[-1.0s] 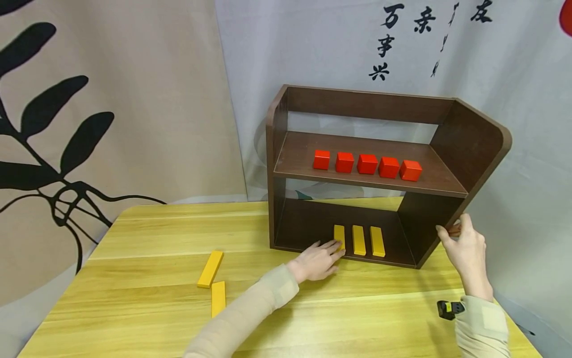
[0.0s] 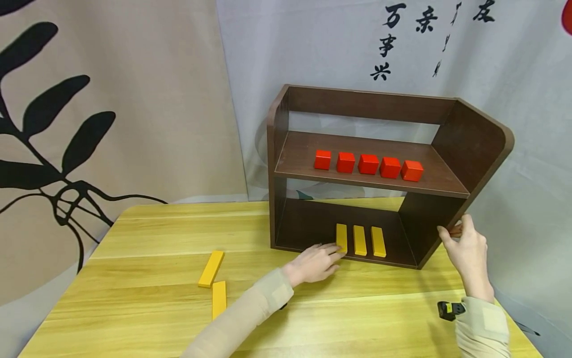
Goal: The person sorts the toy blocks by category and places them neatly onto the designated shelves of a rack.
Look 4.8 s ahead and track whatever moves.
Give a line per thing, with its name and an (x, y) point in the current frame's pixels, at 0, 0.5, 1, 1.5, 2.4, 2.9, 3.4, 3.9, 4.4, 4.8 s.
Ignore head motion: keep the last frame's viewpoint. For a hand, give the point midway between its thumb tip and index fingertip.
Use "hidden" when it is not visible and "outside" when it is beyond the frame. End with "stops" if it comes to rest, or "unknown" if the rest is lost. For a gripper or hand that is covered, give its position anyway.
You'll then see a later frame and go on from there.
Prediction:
yellow rectangular block: (219, 301) (219, 301) (219, 301) (219, 301) (236, 293) (236, 291) (246, 285) (262, 274) (284, 258) (301, 248)
left hand: (336, 260) (307, 261) (260, 271) (233, 291) (229, 286) (228, 289) (235, 285) (251, 275) (273, 261) (290, 253)

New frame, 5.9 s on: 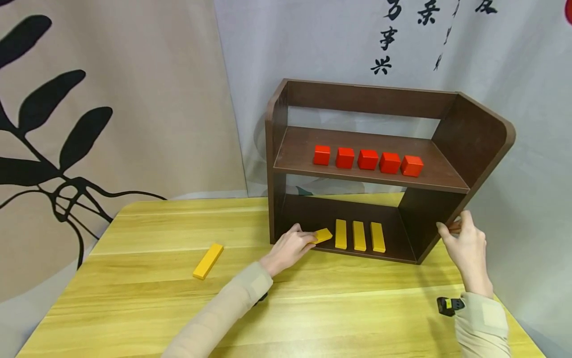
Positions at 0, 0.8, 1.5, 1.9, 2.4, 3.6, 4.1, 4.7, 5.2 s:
left hand: (311, 244) (318, 250) (320, 258) (325, 256) (325, 255) (238, 258) (207, 268) stops

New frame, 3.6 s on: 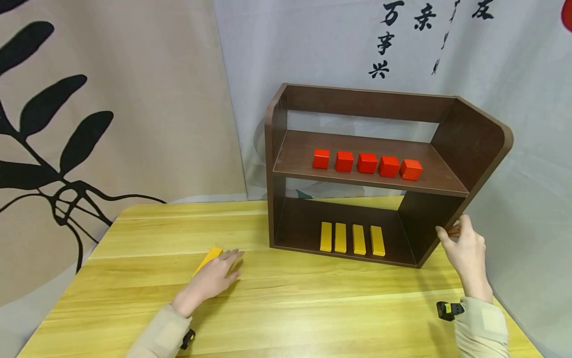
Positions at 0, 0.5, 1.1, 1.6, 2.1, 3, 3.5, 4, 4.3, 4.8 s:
yellow rectangular block: (208, 261) (209, 265) (212, 267) (216, 266) (223, 263) (252, 260) (274, 254) (292, 247) (298, 244) (301, 243)
left hand: (238, 261) (206, 271) (206, 270) (210, 269) (219, 266) (247, 267) (267, 263) (287, 256) (293, 252) (296, 251)

